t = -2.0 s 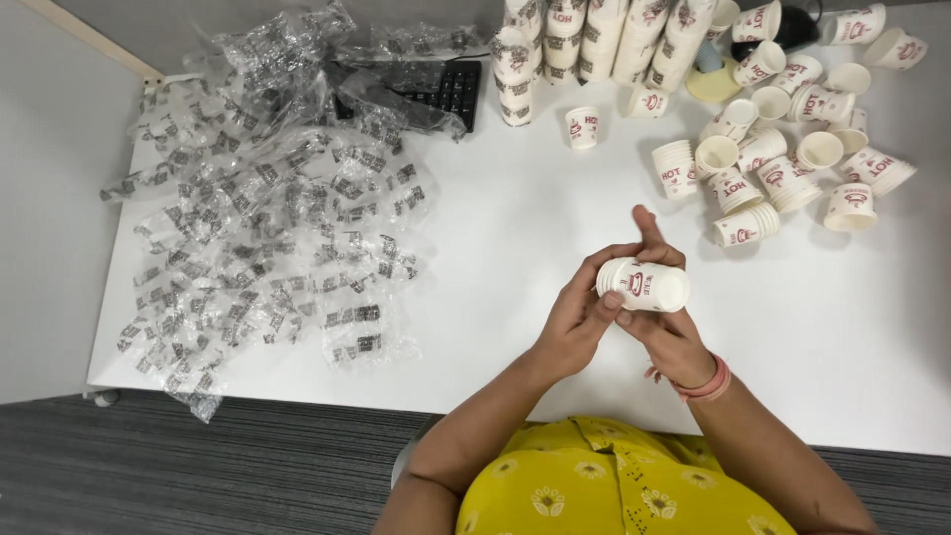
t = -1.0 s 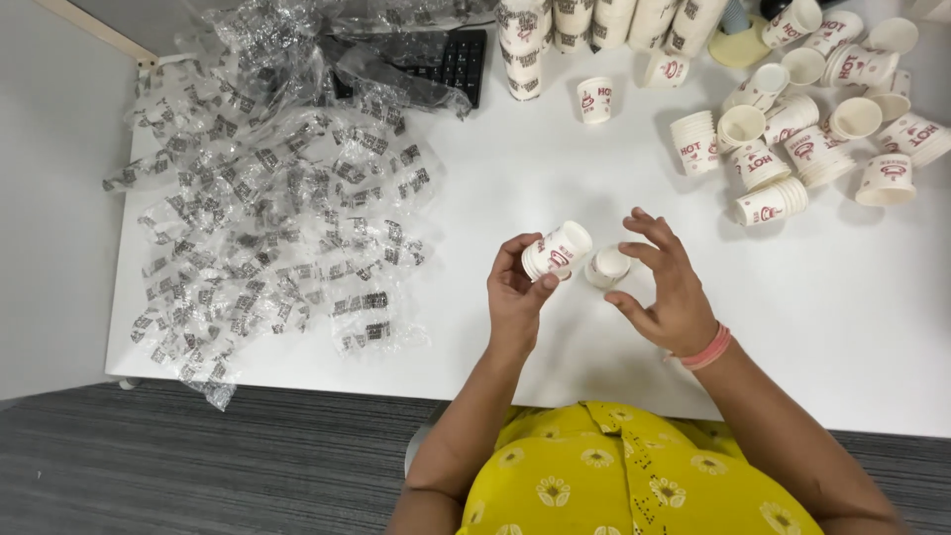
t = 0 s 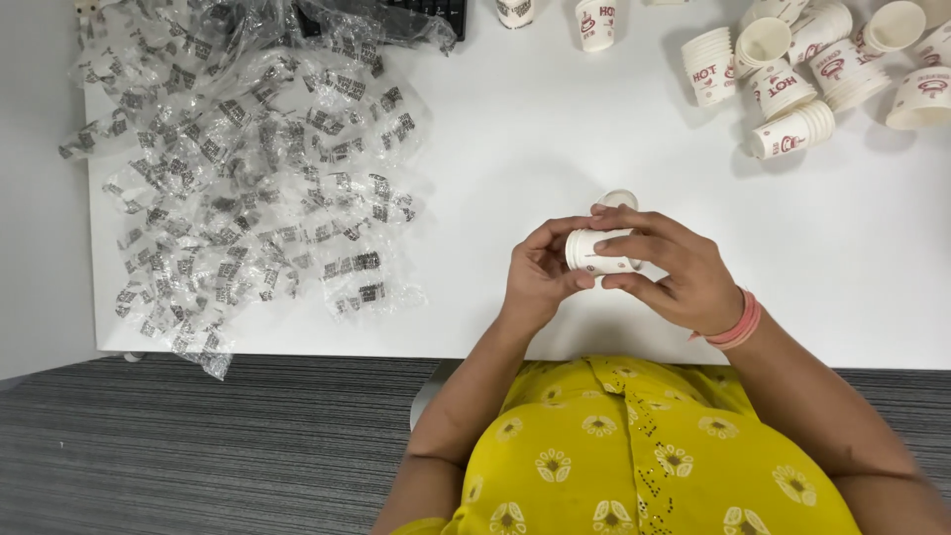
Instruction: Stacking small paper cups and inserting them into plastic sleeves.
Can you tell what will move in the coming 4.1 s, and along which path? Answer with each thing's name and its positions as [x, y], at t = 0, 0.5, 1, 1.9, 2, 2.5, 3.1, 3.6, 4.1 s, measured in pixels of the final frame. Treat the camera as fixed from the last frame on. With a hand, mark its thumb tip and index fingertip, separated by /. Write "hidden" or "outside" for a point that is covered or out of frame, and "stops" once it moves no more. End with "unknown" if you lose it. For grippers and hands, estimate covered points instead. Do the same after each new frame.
tall stack of paper cups: [617, 205] [617, 205] [617, 205] [605, 226] [609, 218] [619, 221] stops
short stack of paper cups: [599, 250] [542, 209] [583, 236] hidden hidden hidden hidden hidden hidden
short stack of paper cups: [710, 67] [710, 67] [710, 67] [710, 67] [710, 67] [713, 70] [668, 246] [509, 221] [572, 249]
left hand: [595, 279]/[589, 223] [543, 228]/[532, 196] [590, 250]/[580, 211] [625, 238]/[602, 198] [627, 237]/[602, 195] [557, 224]/[525, 174] [619, 262]/[608, 211] [500, 220]/[481, 190] [558, 241]/[561, 205]
right hand: [602, 285]/[597, 246] [611, 233]/[597, 190] [620, 266]/[623, 222] [633, 244]/[633, 174] [656, 210]/[651, 155] [674, 106]/[685, 83] [656, 263]/[668, 204] [604, 247]/[589, 193] [659, 249]/[668, 196]

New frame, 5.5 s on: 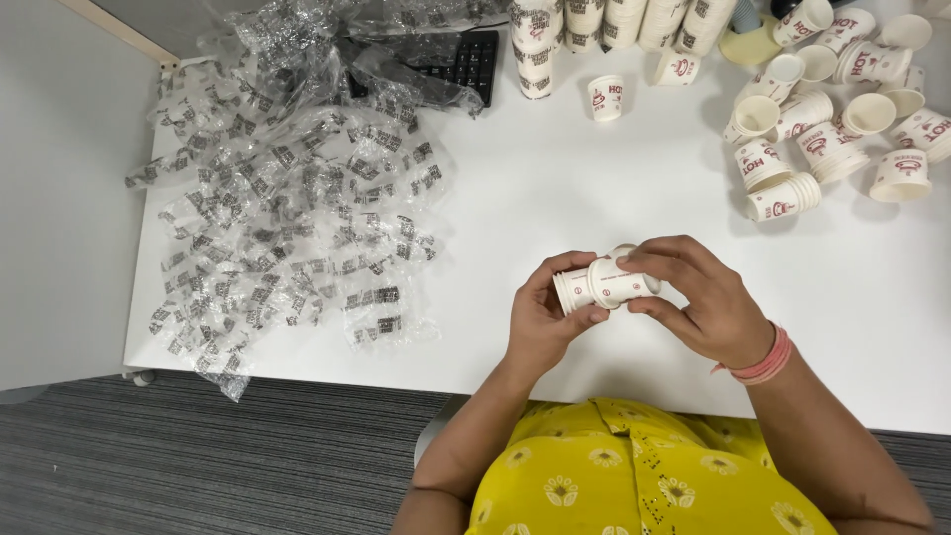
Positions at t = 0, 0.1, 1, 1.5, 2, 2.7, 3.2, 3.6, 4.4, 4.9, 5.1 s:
tall stack of paper cups: [624, 254] [624, 254] [624, 254] [624, 254] [624, 254] [624, 254] [624, 254] [624, 254] [629, 257] [592, 271] [597, 254]
short stack of paper cups: [594, 285] [591, 283] [549, 273] [585, 291] [546, 276] [575, 278] [570, 279] [609, 308] hidden hidden hidden
left hand: [605, 310]/[591, 260] [603, 309]/[587, 257] [562, 289]/[543, 251] [596, 311]/[579, 267] [517, 293]/[549, 252] [573, 284]/[582, 256] [571, 300]/[554, 252] [602, 334]/[596, 284] [635, 279]/[610, 237] [595, 292]/[573, 259] [588, 286]/[566, 244]
right hand: [628, 310]/[625, 264] [628, 313]/[632, 269] [705, 274]/[718, 227] [626, 329]/[617, 265] [629, 301]/[608, 252] [686, 291]/[693, 244] [620, 322]/[616, 267] [625, 328]/[627, 292] [616, 285]/[649, 218] [576, 287]/[607, 253] [592, 277]/[620, 226]

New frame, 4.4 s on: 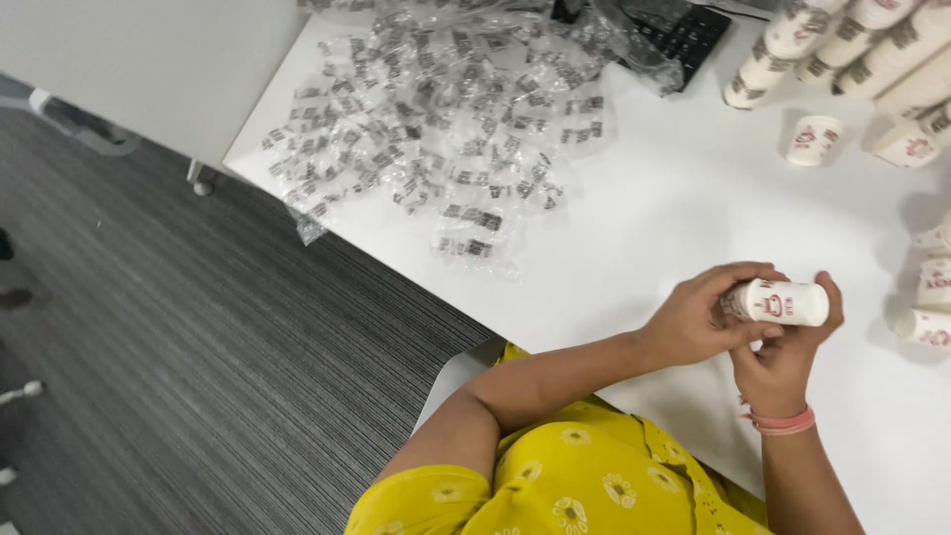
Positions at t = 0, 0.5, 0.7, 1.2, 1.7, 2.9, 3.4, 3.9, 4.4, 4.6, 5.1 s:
tall stack of paper cups: [776, 303] [721, 297] [732, 284] [757, 254] [772, 271] [772, 271] [772, 271] [774, 211] [790, 280] [780, 304] [785, 398]
clear printed plastic sleeve: hidden hidden hidden [523, 146] [698, 286] [738, 420] [796, 203] [759, 197] [777, 270] [761, 293] [769, 386]
left hand: [769, 326]/[766, 274] [707, 318]/[702, 276] [705, 309]/[703, 259] [560, 175]/[553, 150] [685, 354]/[722, 373] [768, 390]/[787, 326] [754, 229]/[752, 239] [735, 219]/[733, 205] [719, 299]/[727, 268] [732, 308]/[741, 282] [647, 264]/[653, 232]
right hand: [734, 322]/[821, 278] [685, 304]/[748, 288] [704, 303]/[765, 271] [707, 277]/[749, 253] [804, 378]/[881, 343] [800, 347]/[819, 338] [824, 271]/[831, 256] [784, 236]/[804, 206] [759, 335]/[776, 313] [766, 357]/[789, 329] [816, 428]/[815, 412]

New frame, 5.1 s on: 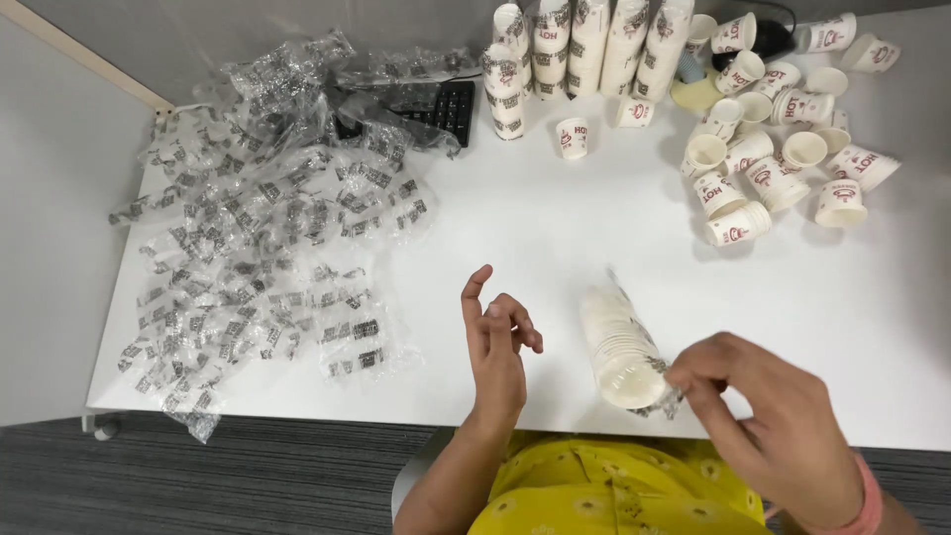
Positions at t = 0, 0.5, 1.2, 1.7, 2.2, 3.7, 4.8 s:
tall stack of paper cups: [621, 349] [610, 350] [591, 352] [598, 337] [622, 432] [584, 339] [507, 105]
clear printed plastic sleeve: [624, 343] [616, 346] [597, 350] [607, 336] [634, 450] [586, 348] [507, 100]
left hand: [494, 298]/[492, 269] [628, 417]/[614, 305] [623, 366]/[601, 325] [604, 329]/[609, 314] [606, 391]/[615, 338] [557, 318]/[568, 276] [533, 148]/[503, 141]
right hand: [670, 356]/[663, 344] [650, 344]/[635, 339] [593, 401]/[604, 368] [622, 374]/[629, 341] [637, 405]/[623, 385] [635, 291]/[613, 296] [579, 168]/[578, 128]

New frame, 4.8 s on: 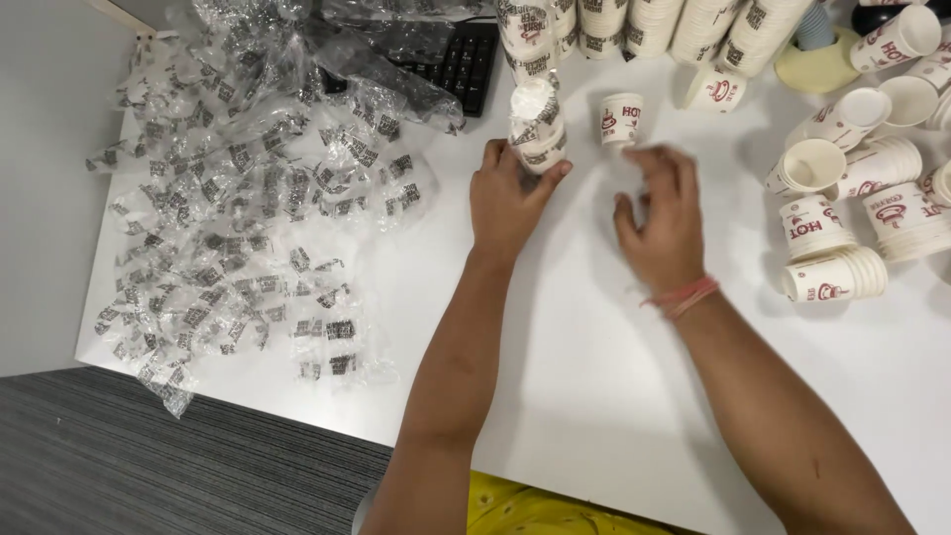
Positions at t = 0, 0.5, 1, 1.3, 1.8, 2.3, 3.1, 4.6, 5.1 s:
tall stack of paper cups: [536, 126] [539, 82] [529, 121] stops
clear printed plastic sleeve: [536, 122] [539, 82] [529, 121] stops
white paper cup with red print: [621, 120] [626, 125] [649, 128] [618, 181] [608, 185] [568, 183] [592, 224] [601, 241] [599, 239]
white paper cup with red print: [715, 91] [715, 91] [715, 91] [715, 91] [694, 83] [646, 198] [634, 188] hidden hidden
left hand: [569, 166]/[535, 150] [583, 123]/[544, 105] [577, 126]/[586, 97] [577, 127]/[592, 104] [615, 231]/[607, 156] [573, 191]/[580, 160] [599, 259]/[604, 186] [626, 275]/[613, 214] [618, 265]/[604, 214]
right hand: [623, 200]/[629, 153] [609, 150]/[626, 101] [646, 120]/[651, 97] [630, 147]/[617, 155] [674, 127]/[668, 92] [630, 208]/[634, 177] [594, 243]/[602, 208] [653, 194]/[656, 180] [663, 168]/[715, 166]

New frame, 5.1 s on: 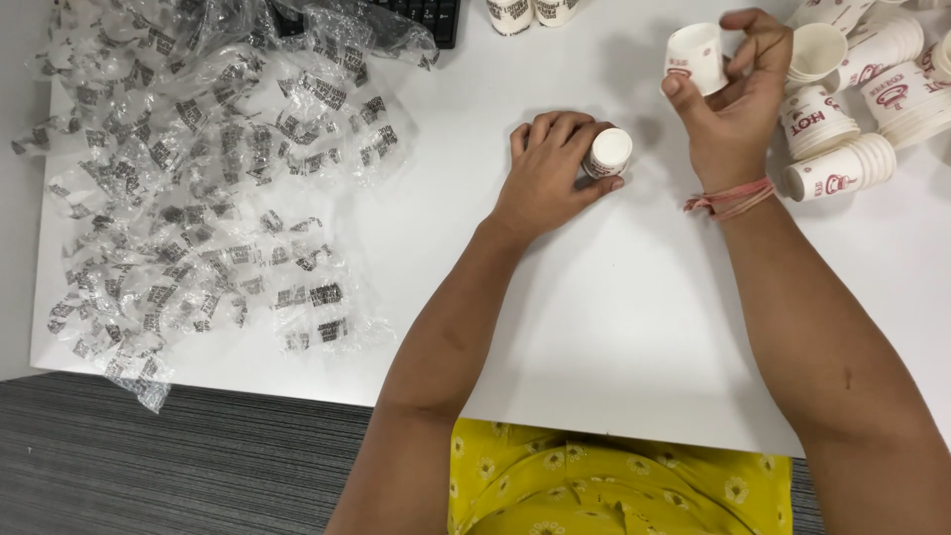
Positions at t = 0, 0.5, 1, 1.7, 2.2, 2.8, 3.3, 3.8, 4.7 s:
white paper cup with red print: [694, 59] [619, 138] hidden hidden hidden hidden hidden hidden hidden
few nested paper cups: [813, 53] [813, 53] [714, 87] [598, 126] [584, 103] [561, 88] [613, 125] [603, 130] [615, 132]
left hand: [624, 188]/[605, 134] [615, 187]/[600, 131] [624, 200]/[588, 95] [612, 160]/[585, 97] [599, 141]/[563, 86] [580, 129]/[544, 75] [618, 169]/[593, 91] [618, 167]/[591, 95] [630, 159]/[622, 97]
right hand: [672, 68]/[731, 60] [622, 148]/[630, 116] [740, 84]/[748, 42] [620, 147]/[606, 89] [701, 91]/[722, 40] [601, 185]/[603, 143] [609, 154]/[633, 95] [639, 129]/[661, 77] [614, 168]/[633, 85]

